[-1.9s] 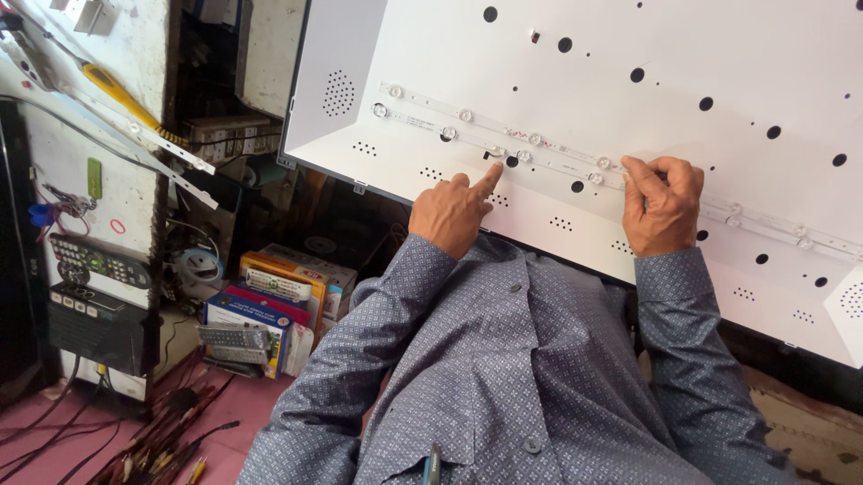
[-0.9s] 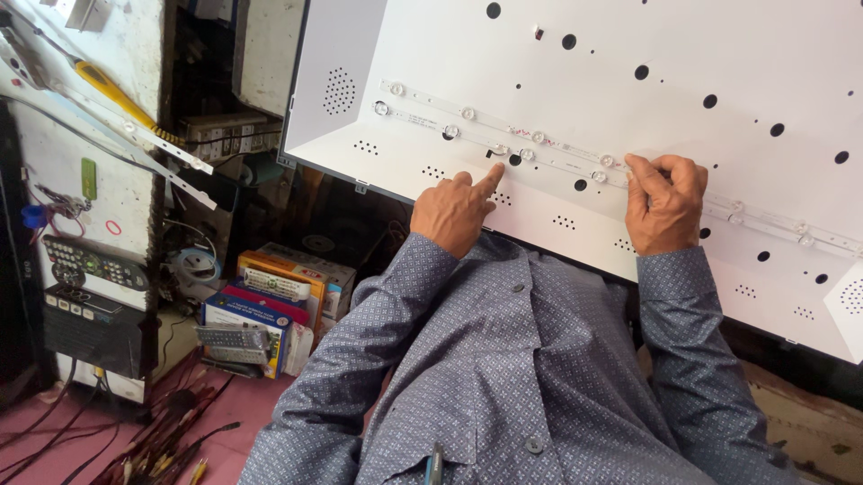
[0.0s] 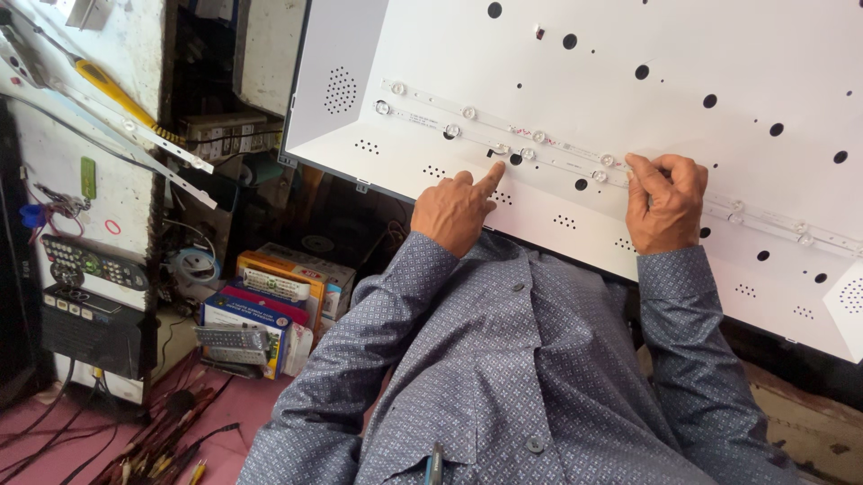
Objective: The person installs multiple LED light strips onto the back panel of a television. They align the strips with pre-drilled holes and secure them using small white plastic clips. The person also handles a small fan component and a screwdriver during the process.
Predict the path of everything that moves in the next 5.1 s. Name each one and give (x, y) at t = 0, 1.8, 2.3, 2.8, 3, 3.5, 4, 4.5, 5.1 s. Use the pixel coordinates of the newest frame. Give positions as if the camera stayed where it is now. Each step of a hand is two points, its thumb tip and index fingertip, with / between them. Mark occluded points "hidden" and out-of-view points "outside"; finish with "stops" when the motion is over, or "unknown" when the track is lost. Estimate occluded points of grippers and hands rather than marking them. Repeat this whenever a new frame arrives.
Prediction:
white LED strip with red marking: (624, 166) (632, 168) (372, 128) outside outside (16, 74) outside stops
left hand: (493, 202)/(497, 160) (499, 207)/(503, 187) (470, 208)/(465, 100) (81, 91)/(55, 54) (18, 98)/(4, 74) (95, 98)/(78, 101) (159, 94)/(120, 92) (171, 142)/(135, 125) (305, 124)/(304, 111)
right hand: (630, 176)/(629, 164) (650, 161)/(655, 161) unknown

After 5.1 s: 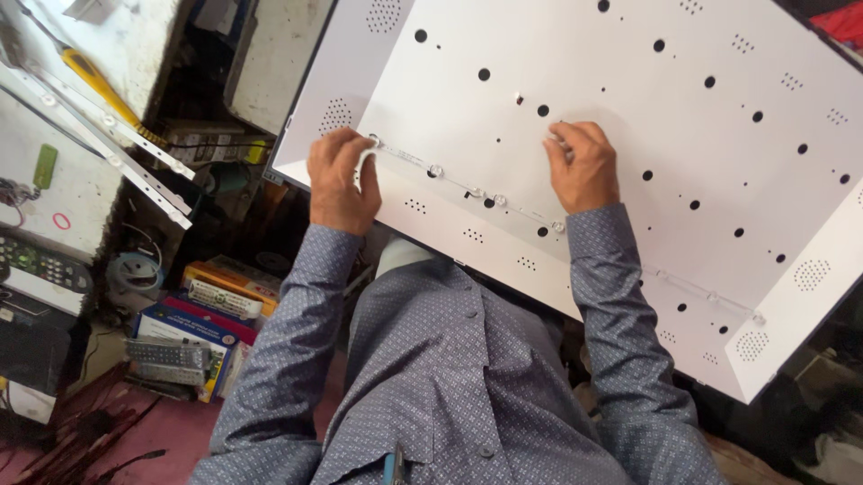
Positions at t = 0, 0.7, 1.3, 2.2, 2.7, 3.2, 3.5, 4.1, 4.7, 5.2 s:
white LED strip with round lenses: hidden outside outside outside outside (594, 2) outside (772, 64) (695, 83) (662, 93)
left hand: (365, 156)/(369, 145) (230, 170)/(216, 158) (207, 136)/(193, 123) outside outside outside outside (848, 145)/outside (516, 54)/(517, 35) (509, 38)/(512, 35)
right hand: (550, 143)/(554, 131) outside outside outside (747, 122)/(726, 129) (796, 176)/(782, 183) (661, 187)/(652, 182) (825, 128)/(775, 83) (700, 103)/(688, 99) (681, 108)/(668, 106)

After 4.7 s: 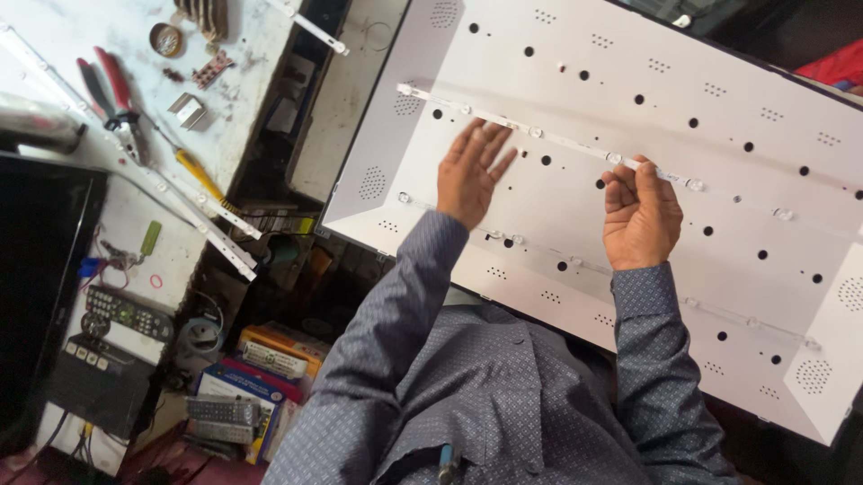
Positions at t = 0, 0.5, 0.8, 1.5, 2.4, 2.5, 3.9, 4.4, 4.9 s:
white LED strip with round lenses: (616, 158) (608, 162) (598, 163) (602, 164) (551, 131) (550, 128) (582, 174) (597, 188) (596, 193)
left hand: (479, 137)/(483, 120) (477, 122)/(482, 119) (478, 120)/(481, 119) (482, 119)/(487, 116) (501, 139)/(499, 135) (500, 138)/(493, 133) (518, 169)/(523, 152) (518, 179)/(514, 177) (511, 175)/(505, 176)
right hand: (647, 166)/(638, 162) (637, 169)/(627, 168) (618, 174)/(604, 180) (546, 153)/(547, 141) (528, 126)/(531, 119) (526, 127)/(529, 118) (529, 154)/(536, 155) (542, 175)/(549, 158) (539, 177)/(542, 173)

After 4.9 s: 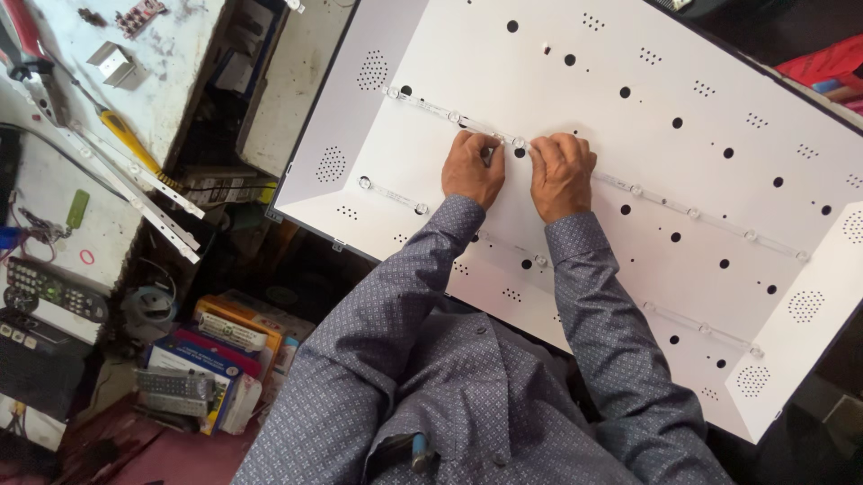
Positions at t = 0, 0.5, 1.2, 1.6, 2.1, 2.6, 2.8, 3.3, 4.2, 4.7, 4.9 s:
right hand: (530, 152)/(534, 148) (534, 157)/(531, 143) (541, 160)/(529, 147) (541, 156)/(536, 147) (529, 150)/(530, 146) (536, 144)/(529, 140) (536, 144)/(529, 139) (534, 147)/(525, 137) (536, 142)/(512, 127) stops

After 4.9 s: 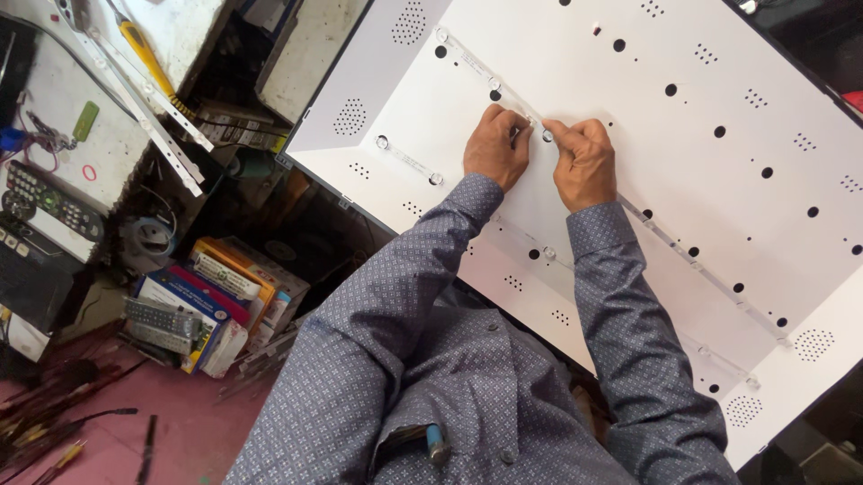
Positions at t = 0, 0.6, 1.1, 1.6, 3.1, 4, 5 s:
white LED strip with round lenses: (608, 186) (607, 187) (613, 191) (620, 179) (654, 191) (647, 218) (647, 218)
white LED strip with round lenses: hidden hidden hidden hidden outside (640, 191) (662, 173)
left hand: (526, 129)/(521, 130) (527, 128)/(521, 130) (528, 131)/(525, 110) (530, 126)/(534, 117) outside (483, 287)/(504, 273) (500, 76)/(509, 65)
right hand: (561, 140)/(546, 121) (565, 147)/(544, 123) (570, 150)/(544, 126) (565, 152)/(571, 130) (618, 204)/(624, 200) (711, 170)/(685, 139) (732, 215)/(727, 205)

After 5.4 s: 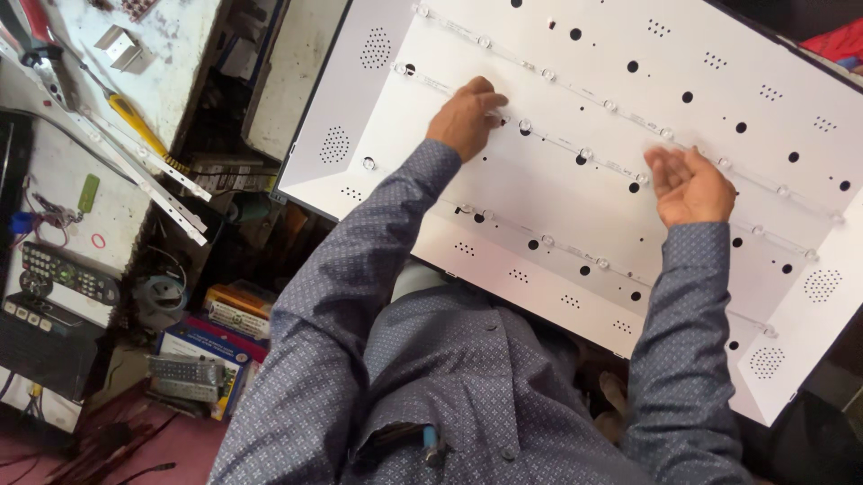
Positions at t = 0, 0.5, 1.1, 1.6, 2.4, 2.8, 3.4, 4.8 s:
white LED strip with round lenses: (604, 162) (602, 164) (610, 165) (592, 174) stops
white LED strip with round lenses: (620, 112) (625, 113) (636, 112) (614, 121) (632, 73) (639, 67) (642, 65) (639, 74)
left hand: (495, 116)/(502, 103) (498, 116)/(497, 125) (501, 127)/(506, 115) (504, 118)/(504, 106) (544, 30)/(541, 30) (547, 24)/(536, 23) (548, 25)/(541, 25) (544, 30)/(535, 30)
right hand: (692, 153)/(679, 154) (648, 141)/(639, 137) (553, 80)/(560, 70) (542, 88)/(548, 77) (574, 36)/(576, 20) (569, 35)/(571, 16) (569, 33)/(568, 16) (575, 27)/(565, 16)

